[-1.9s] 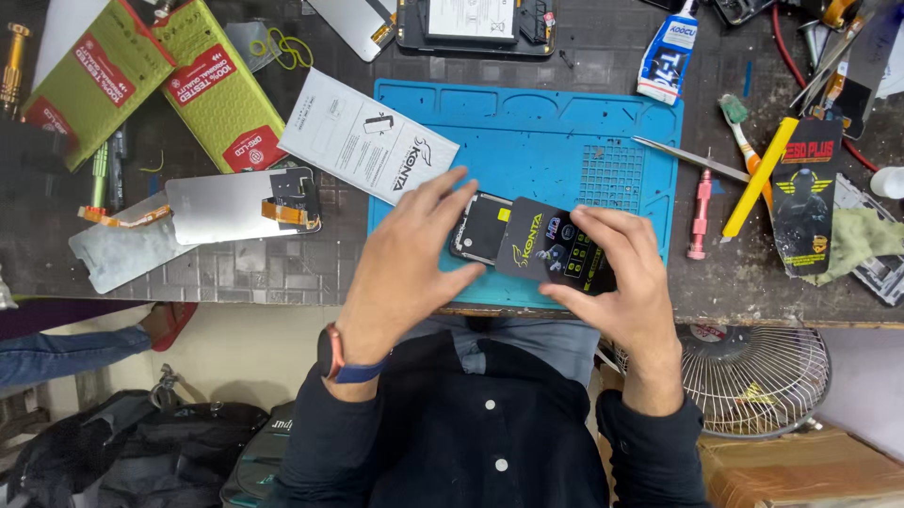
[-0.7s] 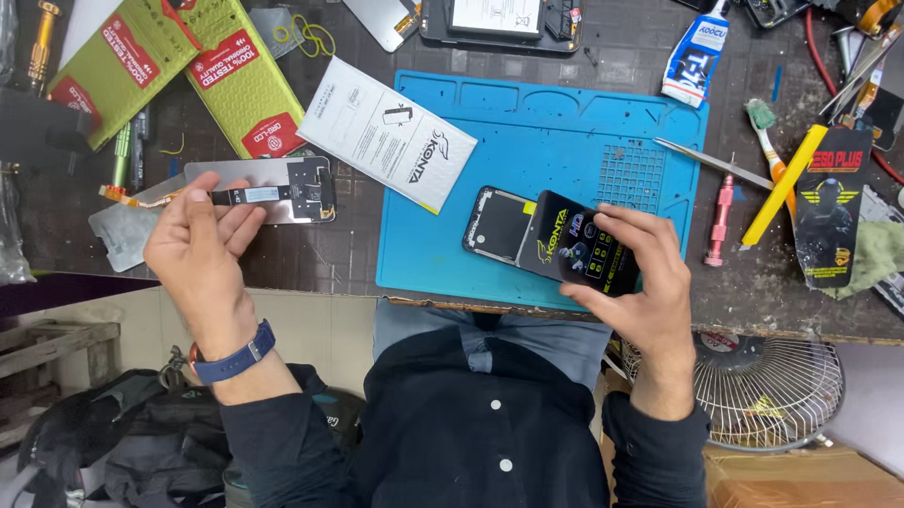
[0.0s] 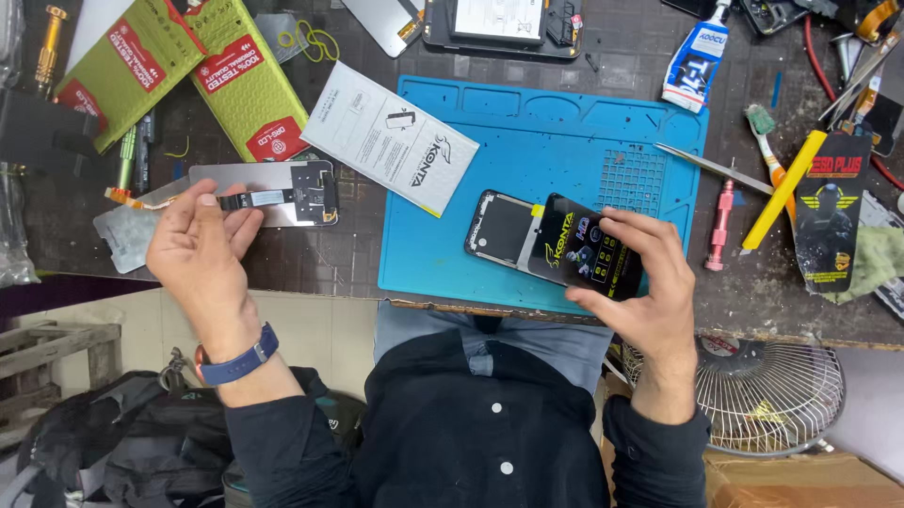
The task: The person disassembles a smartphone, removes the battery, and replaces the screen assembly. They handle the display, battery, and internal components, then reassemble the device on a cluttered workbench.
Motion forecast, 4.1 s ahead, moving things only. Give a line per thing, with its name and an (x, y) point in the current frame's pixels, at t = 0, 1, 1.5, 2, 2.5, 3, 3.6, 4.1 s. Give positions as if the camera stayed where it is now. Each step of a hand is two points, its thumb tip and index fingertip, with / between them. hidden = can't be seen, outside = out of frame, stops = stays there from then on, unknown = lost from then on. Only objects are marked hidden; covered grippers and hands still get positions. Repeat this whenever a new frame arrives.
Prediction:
black KONTA replacement screen: (583, 250) (572, 253) (561, 255) (582, 256) (590, 257) (580, 259) (575, 257) (568, 234)
open smartphone chassis: (501, 230) (501, 230) (501, 242) (533, 248) (540, 250) (537, 261) (541, 254) (560, 239)
left hand: (206, 198)/(211, 185) (479, 274)/(486, 175) (498, 287)/(514, 175) (538, 310)/(550, 196) (547, 307)/(552, 192) (549, 311)/(557, 197) (552, 309)/(553, 196) (561, 258)/(541, 166)
right hand: (562, 293)/(608, 222) (557, 296)/(592, 232) (550, 303)/(587, 232) (558, 313)/(595, 240) (577, 320)/(610, 233) (562, 320)/(596, 244) (556, 317)/(575, 249) (584, 283)/(599, 228)

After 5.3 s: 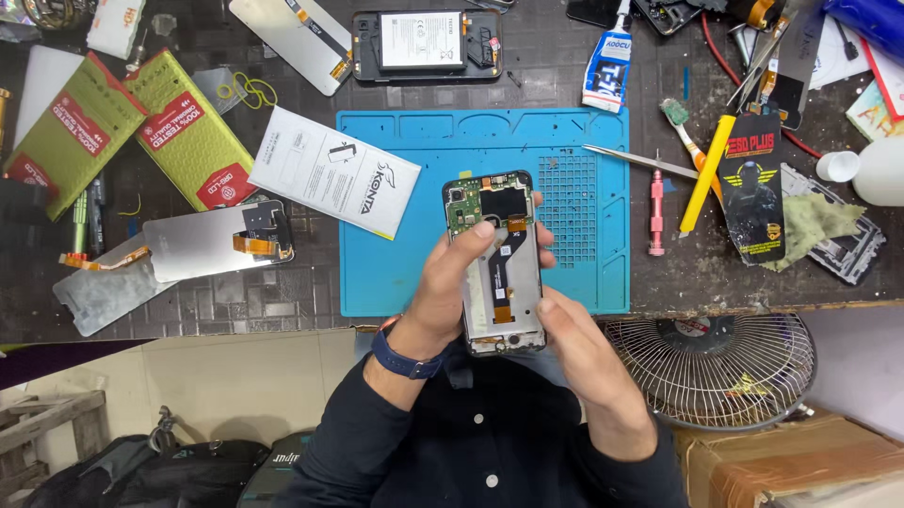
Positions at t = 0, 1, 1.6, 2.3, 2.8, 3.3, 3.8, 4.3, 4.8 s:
open smartphone chassis: (496, 264) (511, 288) (508, 285) (517, 288) stops
left hand: (488, 226)/(534, 198) (502, 259)/(537, 240) (492, 260)/(546, 247) (538, 278)/(546, 260) (539, 276)/(547, 267) (541, 286)/(551, 279) stops
right hand: (543, 299)/(508, 274) (544, 255)/(562, 240) (553, 275)/(573, 274) (547, 257)/(566, 252) (543, 269)/(560, 264) (548, 281)/(565, 268) (556, 280)/(566, 273) (557, 277)/(566, 270) (552, 285)/(565, 274)

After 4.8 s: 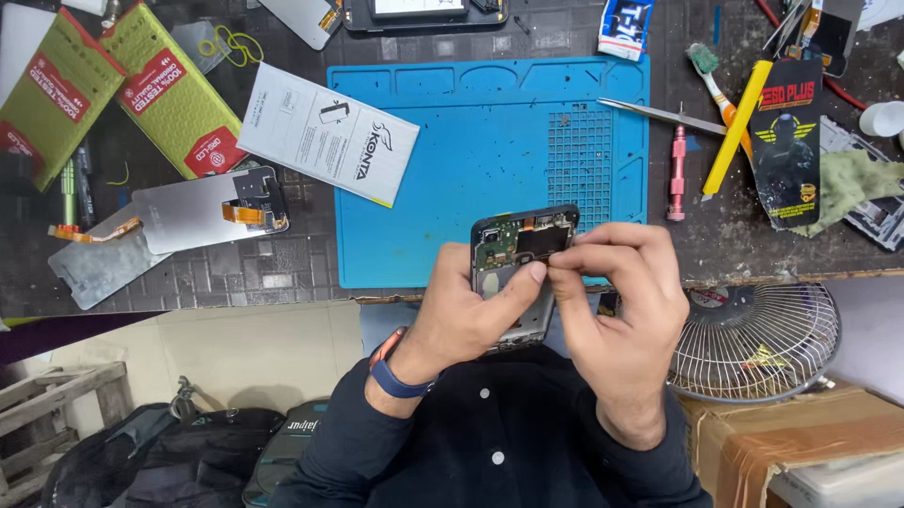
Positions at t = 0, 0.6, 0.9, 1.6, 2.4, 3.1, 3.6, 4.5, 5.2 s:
open smartphone chassis: (520, 272) (524, 279) (522, 283) (520, 286) (521, 303) (511, 331) (511, 339) (521, 319) (516, 315)
left hand: (540, 271)/(554, 261) (544, 277)/(556, 256) (544, 286)/(560, 257) (539, 281)/(556, 257) (538, 314)/(550, 292) (535, 318)/(550, 293) (432, 249)/(514, 256) (486, 308)/(449, 246) (494, 304)/(448, 247)
right hand: (555, 265)/(568, 254) (562, 265)/(590, 238) (557, 266)/(578, 231) (553, 270)/(581, 247) (556, 298)/(579, 275) (567, 324)/(619, 254) (566, 321)/(587, 320) (571, 319)/(593, 323) (562, 336)/(583, 328)

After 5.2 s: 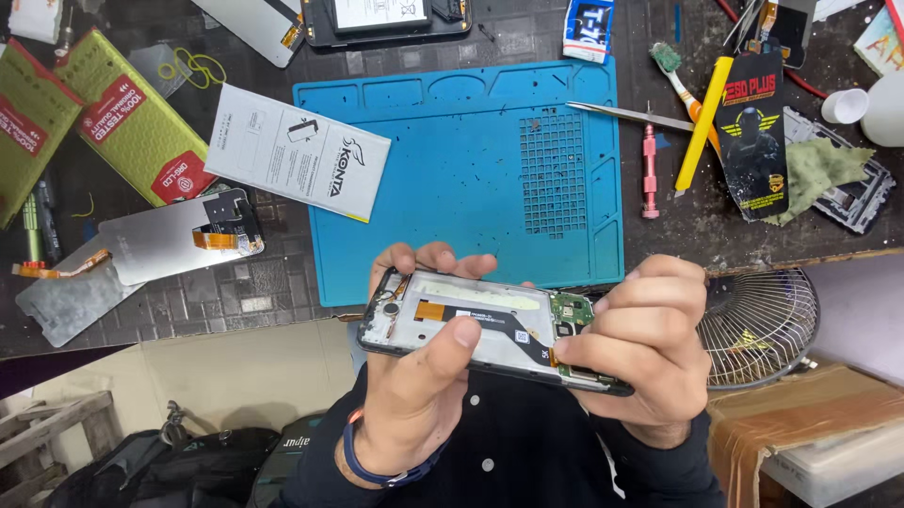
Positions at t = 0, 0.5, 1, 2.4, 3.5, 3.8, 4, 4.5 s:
open smartphone chassis: (494, 332) (493, 333) (494, 334) (491, 325) (526, 323) (518, 292) (480, 244) (522, 275)
left hand: (470, 324)/(421, 266) (472, 329)/(420, 266) (474, 331)/(423, 266) (467, 322)/(417, 260) (458, 276)/(513, 241) (512, 310)/(573, 291) (503, 274)/(547, 232) (539, 331)/(530, 259)
right hand: (543, 348)/(562, 341) (539, 350)/(559, 347) (548, 351)/(572, 344) (549, 351)/(562, 335) (592, 280)/(617, 286) (564, 246)/(590, 243) (599, 277)/(623, 254) (546, 322)/(560, 285)

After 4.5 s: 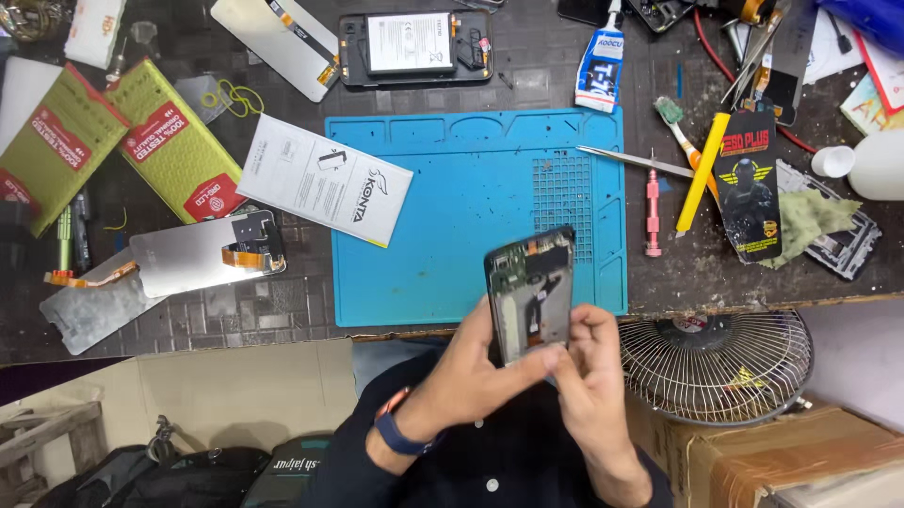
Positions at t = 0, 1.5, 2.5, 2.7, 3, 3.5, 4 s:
open smartphone chassis: (531, 299) (515, 378) (542, 270) (537, 267) (530, 259) stops
white KONTA envelope: (323, 181) (323, 181) (317, 189) (313, 188) (302, 171) (69, 99) (4, 136)
left hand: (548, 352)/(540, 284) (486, 367)/(513, 357) (386, 243)/(338, 198) (377, 239)/(337, 199) (340, 225)/(327, 198) (113, 231)/(88, 234) (16, 277)/(18, 280)
right hand: (552, 345)/(565, 310) (540, 342)/(541, 299) (580, 272)/(605, 237) (581, 270)/(607, 234) (579, 275)/(606, 234) (563, 286)/(606, 232) (570, 281)/(607, 232)

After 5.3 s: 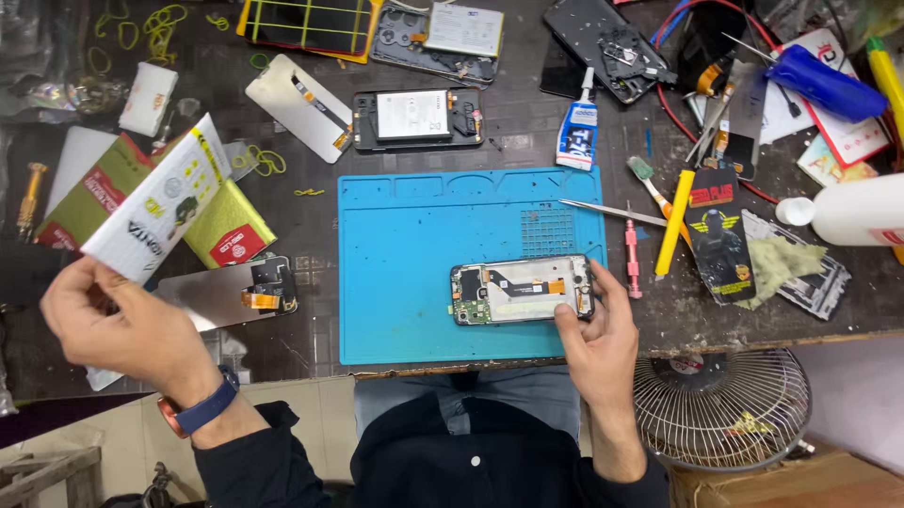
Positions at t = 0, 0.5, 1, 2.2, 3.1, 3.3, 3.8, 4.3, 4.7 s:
open smartphone chassis: (521, 291) (523, 291) (519, 289) (495, 293) stops
white KONTA envelope: (158, 202) (159, 206) (181, 184) (190, 186) (217, 159) stops
black phone back cover: (605, 45) (605, 45) (605, 45) (617, 30) (630, 71) stops
white and orange toothbrush: (661, 200) (661, 200) (661, 200) hidden (672, 179) (685, 198) stops
left hand: (103, 263)/(100, 263) (126, 286)/(132, 289) (149, 258)/(129, 252) (220, 259)/(185, 259) (219, 281)/(209, 271) (239, 304)/(234, 303) (235, 304)/(236, 290) (229, 310)/(227, 294) (229, 327)/(226, 322)
right hand: (565, 305)/(593, 262) (565, 304)/(591, 262) (551, 308)/(595, 264) (650, 129)/(642, 76) (712, 247)/(708, 234) (691, 295)/(685, 290) (761, 351)/(749, 353) (817, 452)/(805, 452) (556, 349)/(580, 312)

